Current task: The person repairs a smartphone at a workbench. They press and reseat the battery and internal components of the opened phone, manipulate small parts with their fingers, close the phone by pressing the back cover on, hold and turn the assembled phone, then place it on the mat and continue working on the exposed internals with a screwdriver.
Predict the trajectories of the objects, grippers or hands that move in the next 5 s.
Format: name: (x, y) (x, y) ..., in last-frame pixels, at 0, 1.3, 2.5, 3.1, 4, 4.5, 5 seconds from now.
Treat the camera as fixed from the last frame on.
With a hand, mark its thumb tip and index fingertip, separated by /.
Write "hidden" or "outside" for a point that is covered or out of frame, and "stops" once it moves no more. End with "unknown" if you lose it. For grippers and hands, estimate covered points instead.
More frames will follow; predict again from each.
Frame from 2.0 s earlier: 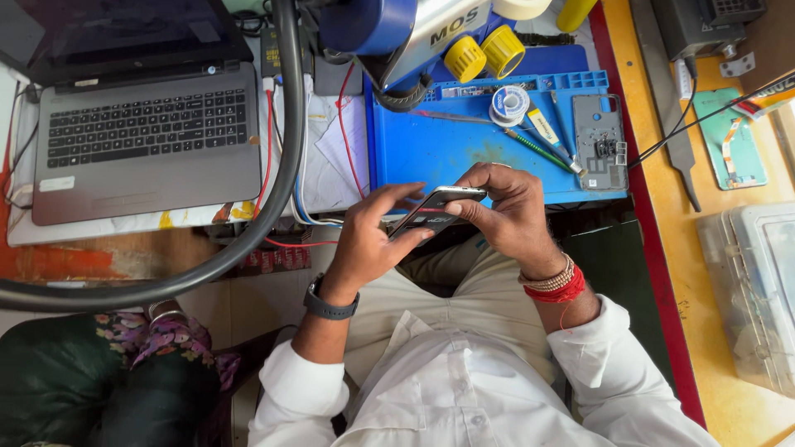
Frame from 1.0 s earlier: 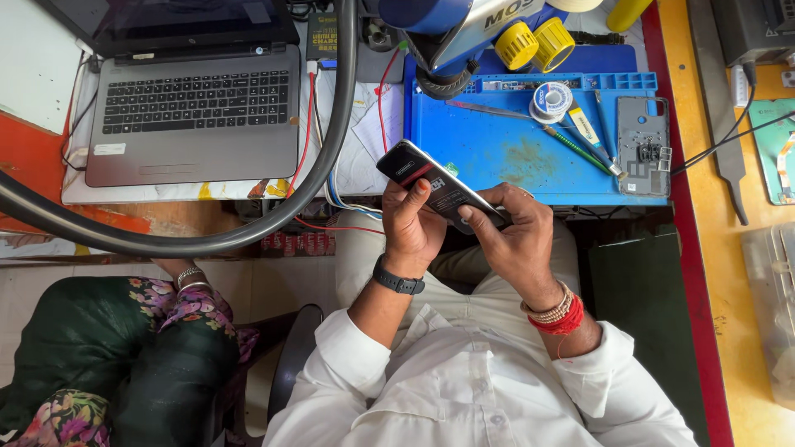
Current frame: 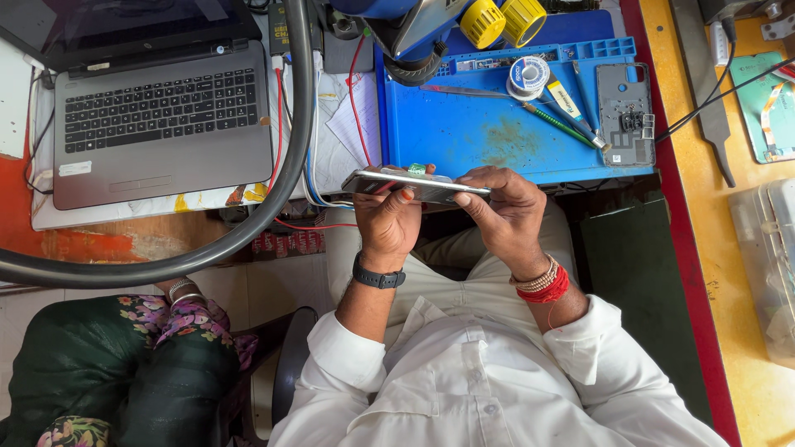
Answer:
opened smartphone: (416, 186) (455, 185) (422, 177) (416, 185) (441, 177) (447, 201) (465, 193)
left hand: (407, 191)/(397, 179) (446, 200)/(442, 179) (426, 188)/(417, 168) (420, 190)/(411, 177) (434, 197)/(442, 195) (434, 202)/(445, 194) (456, 196)/(466, 191)
right hand: (458, 197)/(467, 188) (478, 180)/(481, 163) (447, 206)/(462, 180) (456, 205)/(460, 192) (464, 209)/(457, 209) (492, 192)/(489, 177) (482, 195)/(481, 197)

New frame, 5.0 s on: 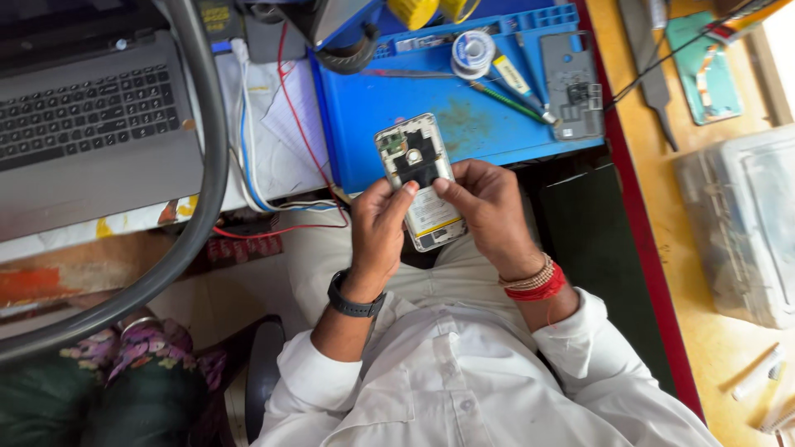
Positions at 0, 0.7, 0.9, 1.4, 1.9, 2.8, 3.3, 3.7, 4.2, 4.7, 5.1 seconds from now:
opened smartphone: (421, 183) (420, 178) (418, 179) (412, 190) (416, 199) (419, 192) (427, 156) (412, 148) (406, 182) (396, 177) (400, 176)
left hand: (411, 187)/(421, 180) (410, 182)/(421, 182) (411, 186)/(421, 182) (401, 195)/(410, 192) (405, 205)/(415, 198) (408, 196)/(410, 188) (421, 158)/(414, 156) (420, 161)/(409, 158) (382, 168)/(385, 147) (374, 165)/(367, 140) (381, 163)/(375, 144)
right hand: (439, 183)/(437, 185) (437, 182)/(437, 180) (436, 185)/(438, 182) (425, 193)/(426, 190) (431, 198)/(429, 194) (434, 196)/(436, 197) (448, 165)/(462, 136) (420, 199)/(435, 142) (429, 210)/(409, 188) (417, 189)/(419, 176) (420, 187)/(420, 174)

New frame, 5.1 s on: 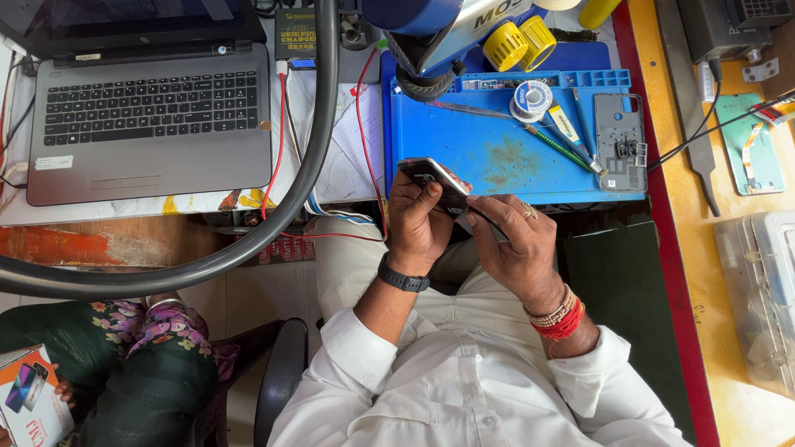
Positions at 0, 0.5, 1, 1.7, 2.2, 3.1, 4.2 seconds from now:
opened smartphone: (452, 199) (457, 199) (461, 195) (474, 202) (474, 201) (474, 200) (473, 207)
left hand: (436, 184)/(431, 167) (439, 182)/(439, 166) (448, 175)/(445, 161) (471, 186)/(464, 176) (468, 178)/(465, 167) stops
right hand: (469, 212)/(474, 199) (475, 211)/(482, 195) (485, 209)/(495, 190) (499, 216)/(511, 198) (497, 216)/(510, 193) (505, 212)/(513, 194) (498, 216)/(510, 194)

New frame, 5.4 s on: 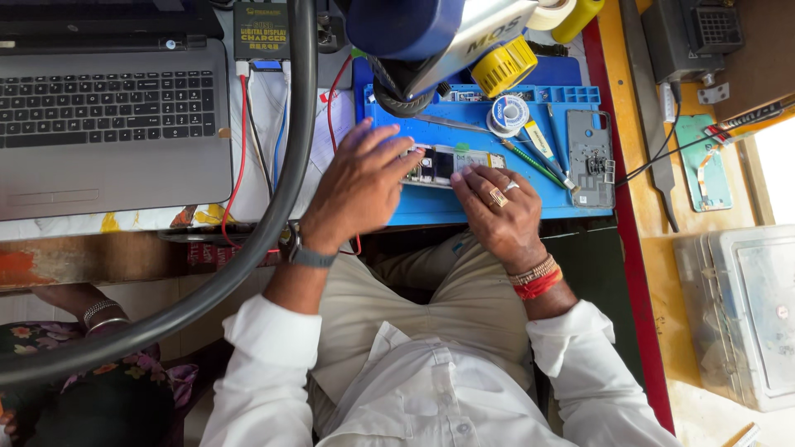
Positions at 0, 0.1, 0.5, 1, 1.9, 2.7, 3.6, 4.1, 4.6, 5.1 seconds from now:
small square black camera lens cover: (596, 165) (596, 165) (596, 165) (596, 165) (593, 171) (485, 159) (458, 157) (421, 175) (418, 175) (423, 170)
left hand: (398, 180)/(417, 155) (415, 196)/(428, 169) (427, 201)/(436, 183) (457, 212)/(461, 182) (489, 242)/(468, 185) (483, 244)/(465, 191) (485, 249)/(468, 201) (473, 228)/(465, 187) (474, 234)/(467, 195) (475, 233)/(467, 198)
right hand: (464, 189)/(454, 175) (466, 195)/(453, 179) (463, 201)/(455, 176) (492, 202)/(490, 184) (600, 179)/(602, 173) (501, 159)/(490, 146) (466, 160)/(460, 135) (428, 168)/(430, 161) (425, 168)/(427, 165) (430, 163)/(415, 155)

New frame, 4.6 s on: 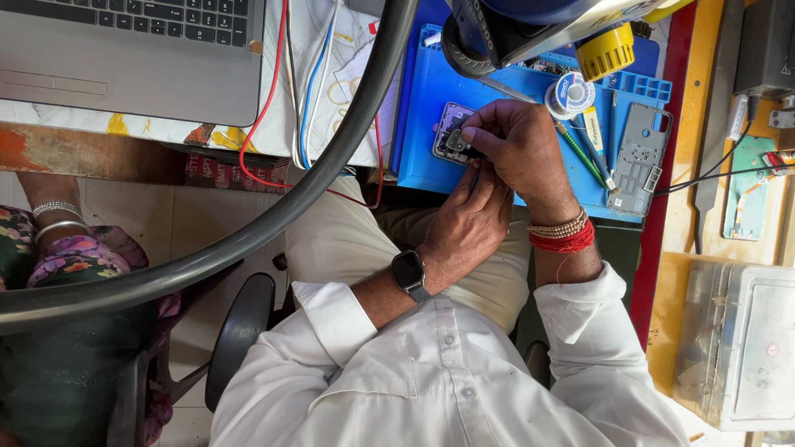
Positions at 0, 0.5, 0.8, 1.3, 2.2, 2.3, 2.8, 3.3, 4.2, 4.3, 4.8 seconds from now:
small square black camera lens cover: (457, 140) (464, 135) (460, 134) (460, 138) (479, 127) (471, 128) (469, 132) (457, 145) (450, 145) stops
left hand: (497, 213)/(501, 172) (498, 212)/(500, 175) (499, 211)/(503, 169) (500, 212)/(501, 173) (498, 209)/(502, 165) (499, 210)/(503, 166) (498, 211)/(504, 167) (500, 213)/(504, 183) (500, 214)/(505, 184) (498, 213)/(501, 188) (500, 214)/(500, 193)
right hand: (466, 134)/(469, 130) (474, 130)/(460, 117) (470, 130)/(470, 121) (467, 133)/(470, 126) (491, 121)/(490, 113) (482, 125)/(487, 120) (475, 130)/(476, 118) (465, 138)/(459, 129) (457, 140)/(456, 123) stops

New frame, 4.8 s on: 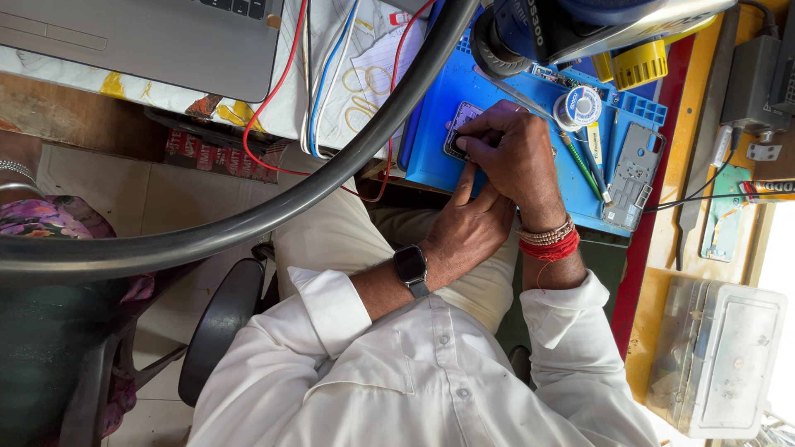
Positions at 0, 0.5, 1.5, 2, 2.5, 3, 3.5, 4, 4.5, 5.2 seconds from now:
small square black camera lens cover: (457, 144) (462, 142) (461, 142) (459, 142) (471, 138) (484, 133) (486, 130) (486, 133) (461, 145) (455, 143)
left hand: (498, 218)/(500, 197) (497, 221)/(504, 191) (496, 225)/(498, 206) (498, 219)/(503, 194) (496, 222)/(502, 191) (494, 224)/(501, 195) (498, 214)/(506, 170) (500, 217)/(510, 174) (499, 217)/(506, 181) (499, 216)/(502, 190)
right hand: (461, 144)/(465, 129) (465, 154)/(466, 126) (459, 158)/(460, 131) (470, 142)/(465, 125) (496, 122)/(497, 117) (482, 159)/(455, 146) (518, 126)/(509, 115) (485, 147)/(490, 121) (468, 144)/(473, 136) (463, 144)/(468, 129)

